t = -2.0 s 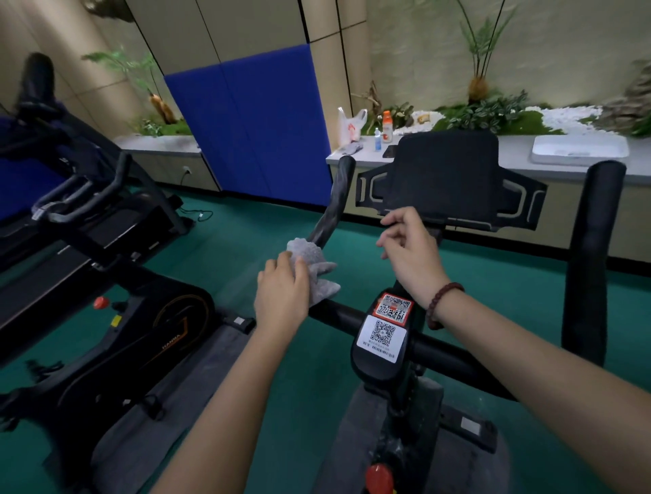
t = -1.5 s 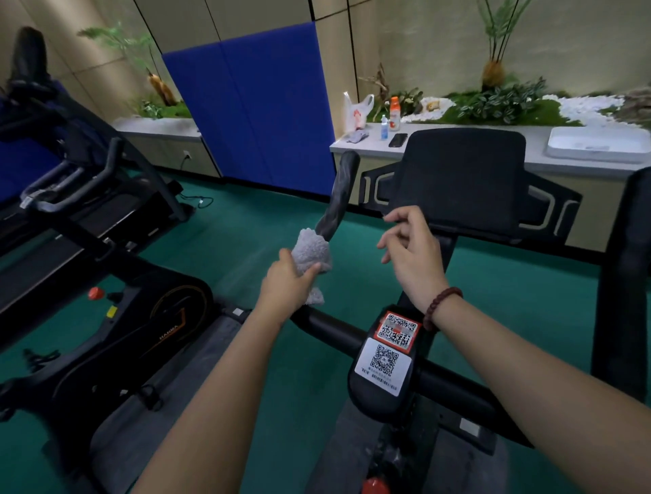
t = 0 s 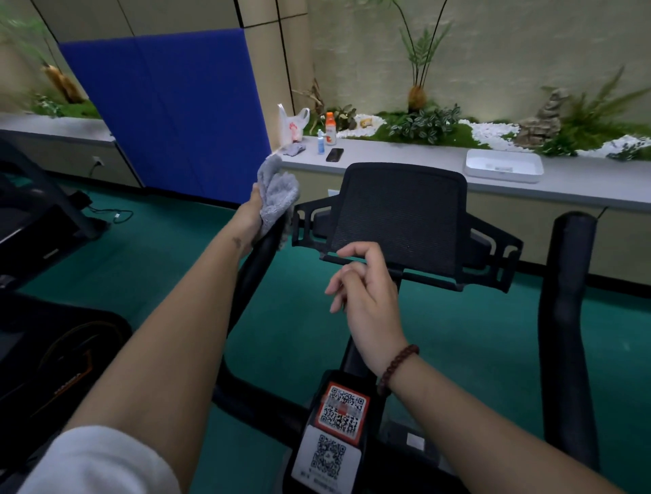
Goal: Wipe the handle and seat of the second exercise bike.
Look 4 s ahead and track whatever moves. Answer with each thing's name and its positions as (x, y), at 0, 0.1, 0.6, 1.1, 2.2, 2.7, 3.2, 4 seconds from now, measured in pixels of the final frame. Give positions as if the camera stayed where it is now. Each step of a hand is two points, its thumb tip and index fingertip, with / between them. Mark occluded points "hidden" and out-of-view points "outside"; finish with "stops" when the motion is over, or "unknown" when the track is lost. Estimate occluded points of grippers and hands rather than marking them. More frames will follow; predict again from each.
gray cleaning cloth: (276, 194) (274, 209) (270, 263) (225, 321) (333, 343) (353, 297) (267, 320) (234, 294)
left hand: (257, 182)/(285, 201) (261, 190)/(282, 214) (259, 287)/(250, 237) (212, 346)/(198, 331) (311, 374)/(305, 342) (312, 374)/(307, 343) (309, 367)/(243, 304) (236, 304)/(216, 272)
right hand: (348, 265)/(336, 259) (343, 268)/(333, 261) (338, 278)/(329, 266) (344, 288)/(336, 273) (344, 361)/(326, 341) (384, 315)/(353, 300) (288, 352)/(265, 304) (363, 245)/(347, 248)

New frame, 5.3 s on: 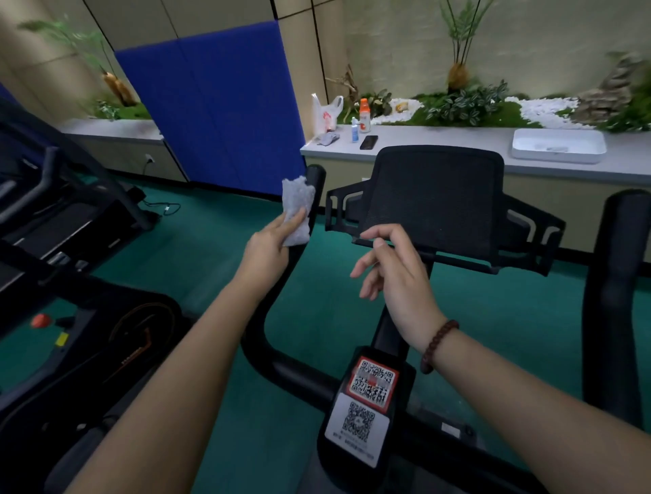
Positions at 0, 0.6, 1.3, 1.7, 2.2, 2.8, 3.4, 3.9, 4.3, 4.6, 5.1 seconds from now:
gray cleaning cloth: (297, 207) (298, 321) (423, 252) (401, 290) (335, 264) (269, 231) (264, 229) (244, 267) (229, 330) (245, 408) outside
left hand: (280, 242)/(300, 208) (259, 329)/(308, 323) (374, 332)/(378, 282) (343, 342)/(349, 306) (332, 343)/(334, 316) (261, 297)/(243, 283) (258, 300)/(244, 285) (244, 305)/(229, 285) (192, 341)/(203, 350) (159, 414)/(173, 424) outside
right hand: (377, 236)/(361, 239) (409, 239)/(394, 240) (437, 279)/(436, 246) (426, 301)/(425, 306) (344, 271)/(336, 270) (297, 223)/(289, 232) (281, 228)/(277, 229) (264, 266)/(251, 264) (231, 342)/(240, 352) (259, 401)/(250, 409) outside

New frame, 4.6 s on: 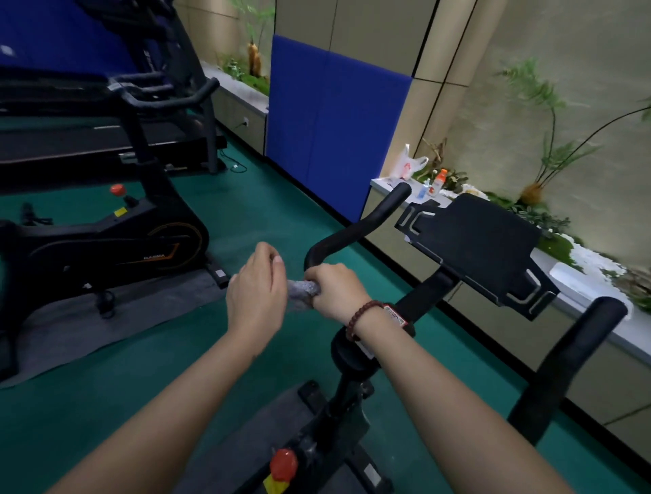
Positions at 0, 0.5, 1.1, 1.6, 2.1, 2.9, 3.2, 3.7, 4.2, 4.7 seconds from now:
gray cleaning cloth: (302, 292) (257, 390) outside outside outside outside outside outside outside outside
left hand: (275, 254)/(275, 265) (205, 400)/(208, 403) outside outside outside outside outside outside outside outside
right hand: (312, 294)/(305, 295) (266, 391)/(276, 400) outside outside outside outside outside outside outside outside

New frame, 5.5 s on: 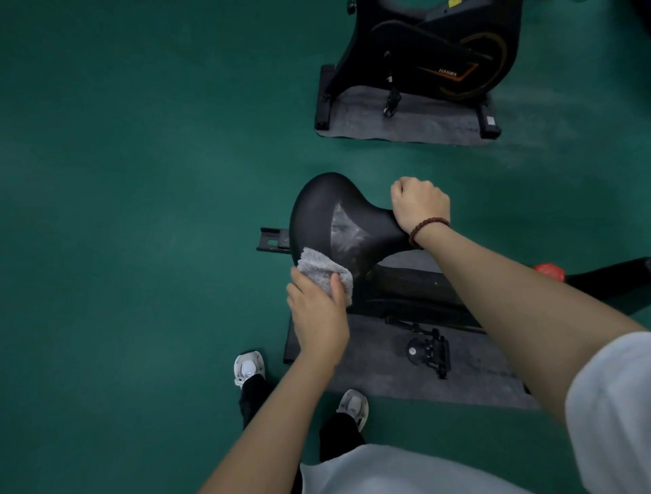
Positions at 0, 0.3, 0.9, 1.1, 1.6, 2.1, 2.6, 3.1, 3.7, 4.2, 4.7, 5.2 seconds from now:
gray cleaning cloth: (325, 271) (325, 301) (330, 211) (360, 192) (355, 198) (353, 281) (400, 188) (376, 240) (385, 309) (368, 300) (345, 265) (412, 240)
left hand: (332, 273)/(294, 266) (330, 312)/(307, 299) (351, 224)/(317, 196) (320, 208)/(306, 180) (292, 217)/(299, 193) (290, 219)/(298, 191) (289, 224)/(298, 192) (287, 225)/(297, 192) (287, 224)/(299, 192) (281, 196)/(299, 200) (273, 181)/(295, 194) (332, 157)/(349, 165)
right hand: (402, 180)/(403, 201) (400, 184)/(403, 204) (321, 203)/(310, 195) (348, 176)/(355, 164) (343, 208)/(343, 185) (350, 285)/(334, 269) (385, 193)/(394, 173) (365, 258)/(364, 230) (378, 318)/(381, 300) (358, 294)/(371, 294) (338, 266)/(360, 254) (404, 240)/(434, 234)

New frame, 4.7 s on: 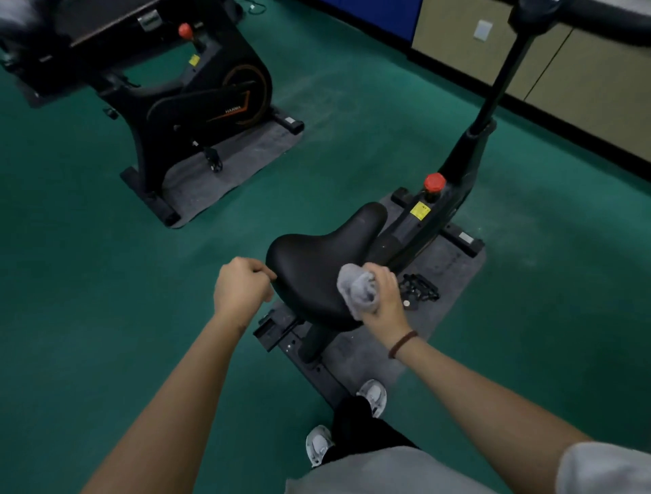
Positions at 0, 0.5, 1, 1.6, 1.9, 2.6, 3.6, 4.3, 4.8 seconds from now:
gray cleaning cloth: (357, 288) (377, 231) (357, 237) (353, 237) (349, 244) (368, 292) (405, 304) (371, 204) (354, 213)
left hand: (251, 285)/(275, 278) (274, 228)/(290, 223) (348, 224)/(348, 224) (351, 221)/(351, 236) (330, 241)/(339, 226) (318, 221)/(324, 225) (316, 226)/(321, 230) (308, 227)/(319, 209) (288, 225)/(297, 210)
right hand: (353, 294)/(358, 272) (373, 236)/(386, 215) (357, 238)/(379, 217) (356, 241)/(355, 242) (392, 247)/(380, 252) (367, 286)/(380, 282) (420, 290)/(423, 298) (371, 198)/(374, 204) (336, 221)/(342, 212)

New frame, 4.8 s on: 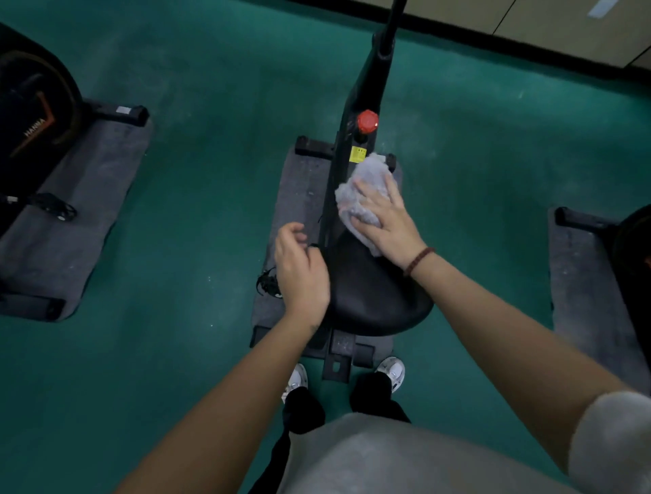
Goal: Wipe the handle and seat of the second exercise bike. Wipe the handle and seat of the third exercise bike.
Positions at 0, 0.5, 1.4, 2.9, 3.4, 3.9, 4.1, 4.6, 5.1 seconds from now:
gray cleaning cloth: (364, 199) (431, 298) (311, 254) (283, 311) outside outside outside outside outside
left hand: (306, 251)/(304, 229) (292, 271)/(306, 261) (227, 306)/(242, 294) (146, 289)/(166, 277) outside outside outside outside outside
right hand: (351, 217)/(346, 203) (422, 309)/(413, 279) (273, 296)/(291, 288) (294, 297)/(282, 302) outside outside outside outside outside

